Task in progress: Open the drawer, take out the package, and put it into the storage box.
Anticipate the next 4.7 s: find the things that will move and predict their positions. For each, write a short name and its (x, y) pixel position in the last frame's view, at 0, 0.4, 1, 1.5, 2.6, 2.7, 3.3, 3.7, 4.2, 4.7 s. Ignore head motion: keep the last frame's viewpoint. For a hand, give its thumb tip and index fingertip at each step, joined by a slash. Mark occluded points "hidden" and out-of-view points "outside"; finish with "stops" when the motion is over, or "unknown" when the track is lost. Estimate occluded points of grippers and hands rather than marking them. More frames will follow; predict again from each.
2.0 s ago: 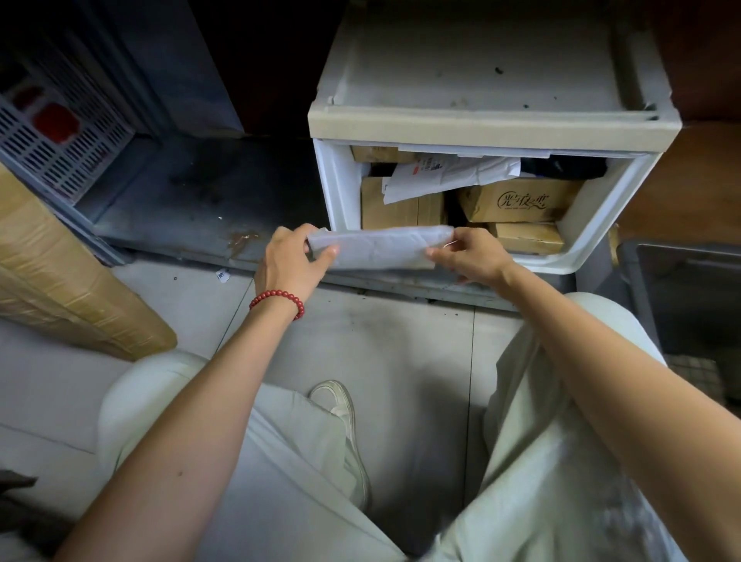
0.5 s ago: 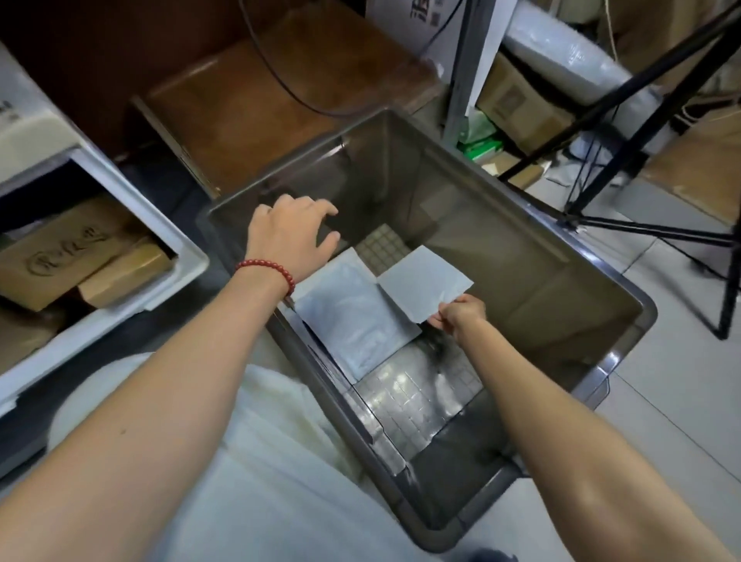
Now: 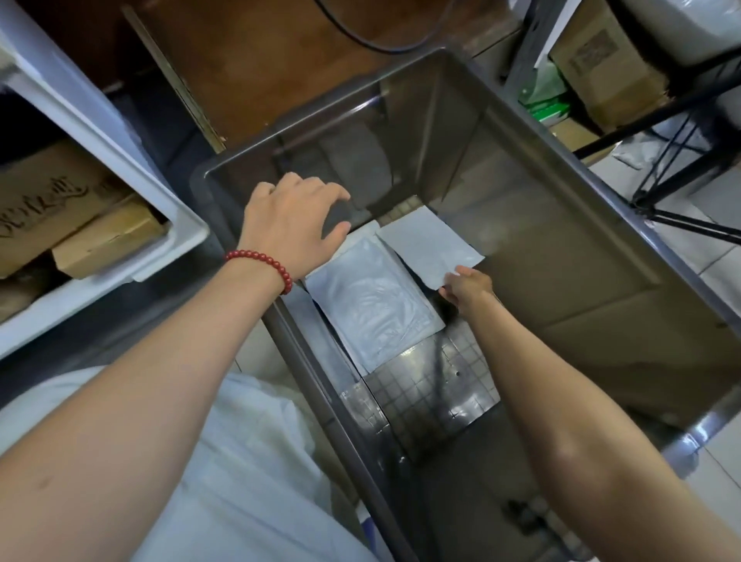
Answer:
small white mailer: (430, 246) (428, 252) (404, 237) stops
left hand: (349, 214)/(343, 186) (329, 216)/(322, 189) (327, 225)/(319, 193) (309, 224)/(303, 194) outside outside outside outside outside outside
right hand: (445, 277)/(450, 268) (432, 293)/(452, 274) (416, 315)/(437, 307) (409, 275)/(437, 282) (171, 286)/(202, 214) (81, 310)/(113, 228) outside outside outside outside

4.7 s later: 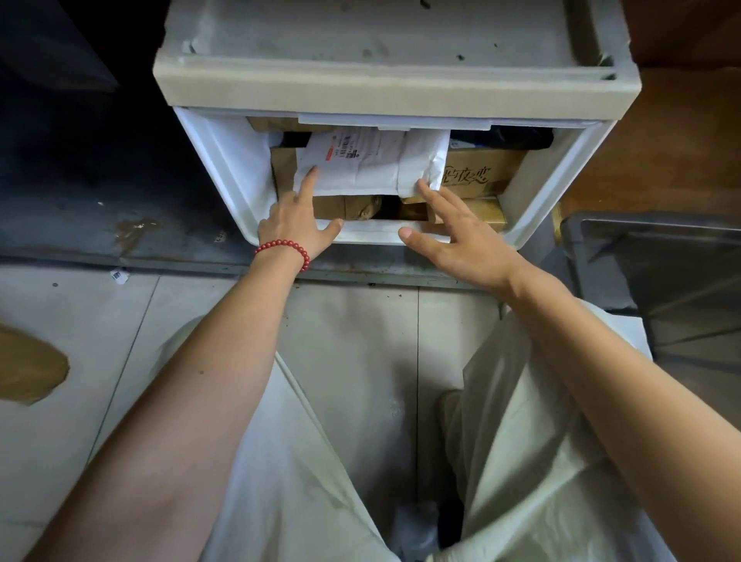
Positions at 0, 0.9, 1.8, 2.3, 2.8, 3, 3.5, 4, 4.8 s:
white padded mailer with shipping label: (373, 160) (387, 175) (383, 202) (365, 224) (358, 225) (382, 215) (727, 230) (705, 394) (627, 365)
left hand: (340, 217)/(312, 165) (373, 238)/(320, 168) (320, 282)/(304, 214) (265, 253)/(263, 232) (265, 236)/(247, 216) (286, 218)/(271, 197) outside/(721, 97) outside (669, 323)/(662, 294)
right hand: (402, 231)/(415, 182) (423, 198)/(438, 198) (430, 233)/(463, 194) (409, 229)/(429, 213) (427, 223)/(434, 217) (463, 212)/(474, 192) outside outside (663, 389)/(641, 396)

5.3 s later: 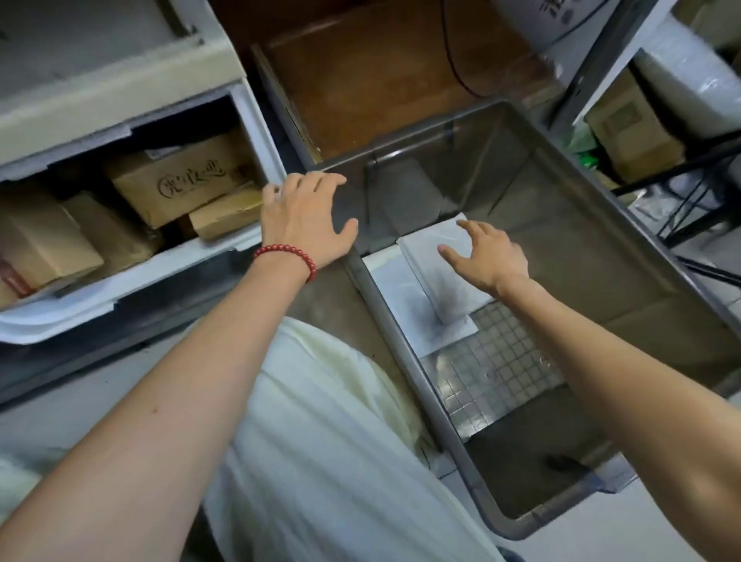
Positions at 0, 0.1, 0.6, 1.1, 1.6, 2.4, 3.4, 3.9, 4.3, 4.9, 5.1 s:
long cardboard box with red print: (41, 246) (41, 246) (41, 246) (41, 246) (41, 246) (67, 243) (90, 321) (68, 335) (76, 319) (86, 280) (174, 223)
left hand: (355, 214)/(342, 173) (328, 209)/(311, 167) (94, 291)/(54, 248) (51, 333)/outside (68, 312)/outside (62, 287)/outside outside outside outside outside (31, 258)/outside
right hand: (442, 243)/(460, 219) (421, 226)/(440, 198) (140, 254)/(177, 217) (88, 285)/(109, 239) (78, 297)/(78, 257) (96, 261)/(108, 249) (99, 254)/(138, 231) (102, 266)/(137, 270) (70, 289)/(144, 288) (53, 234)/(120, 214) (149, 169)/(224, 159)

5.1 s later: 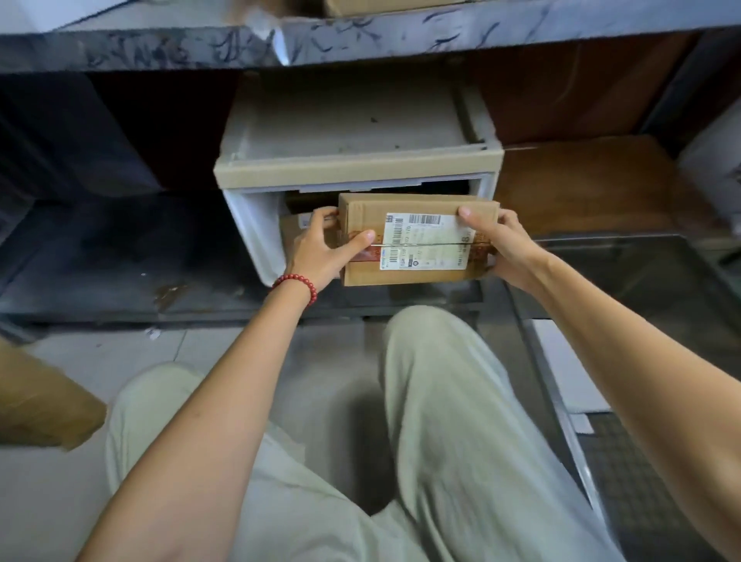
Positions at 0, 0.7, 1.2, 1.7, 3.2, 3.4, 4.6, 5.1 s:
long cardboard box with red print: (418, 240) (684, 332) (634, 436) (598, 486) hidden hidden hidden hidden
small ZaiZai cardboard box: (298, 231) (298, 231) (298, 231) (298, 231) (298, 231) (298, 231) (298, 231) (319, 236)
left hand: (371, 231)/(341, 208) (656, 304)/(631, 276) (614, 368)/(607, 345) (595, 334)/(594, 317) (322, 279)/(302, 251) (327, 271)/(308, 239) (318, 250)/(278, 225) (319, 248)/(273, 232)
right hand: (459, 205)/(468, 212) outside/(721, 319) (660, 411)/(674, 406) (617, 472)/(636, 448) (365, 249)/(392, 228) (360, 264)/(379, 241) (332, 261)/(345, 239) (333, 260)/(347, 239)

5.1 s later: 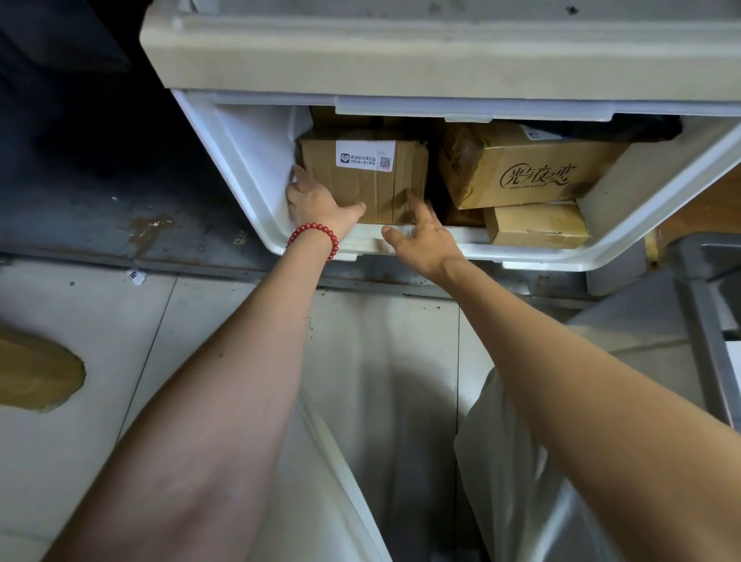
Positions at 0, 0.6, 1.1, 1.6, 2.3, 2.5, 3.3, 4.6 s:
small ZaiZai cardboard box: (364, 180) (368, 168) (377, 191) (418, 320) (396, 478) (406, 443) (414, 500) hidden
left hand: (362, 200)/(290, 164) (365, 186)/(294, 144) (367, 230)/(298, 170) (377, 323)/(307, 245) (355, 415)/(257, 297) (342, 393)/(270, 297) (317, 356)/(271, 294) outside
right hand: (384, 227)/(407, 189) (378, 215)/(426, 189) (403, 243)/(424, 211) (487, 312)/(492, 259) (476, 382)/(460, 308) (472, 352)/(469, 304) (529, 286)/(477, 361) outside

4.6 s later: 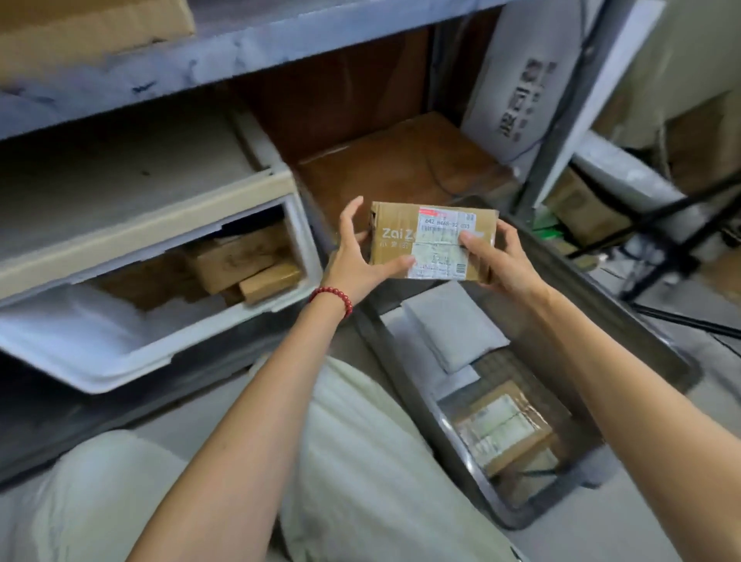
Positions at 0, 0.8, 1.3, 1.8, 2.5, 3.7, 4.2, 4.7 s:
small ZaiZai cardboard box: (433, 242) (539, 317) (553, 329) (552, 349) (555, 353) (525, 377) hidden hidden
left hand: (414, 260)/(365, 203) (504, 329)/(491, 301) (519, 334)/(514, 310) (517, 354)/(516, 327) (520, 356)/(517, 333) (208, 315)/(185, 285) (191, 330)/(162, 306) (250, 308)/(229, 282)
right hand: (460, 237)/(479, 224) (532, 337)/(551, 356) (559, 355)/(578, 378) (564, 380)/(582, 391) (538, 373)/(564, 370) (258, 295)/(279, 264) (240, 296)/(266, 257) (257, 299)/(284, 263)

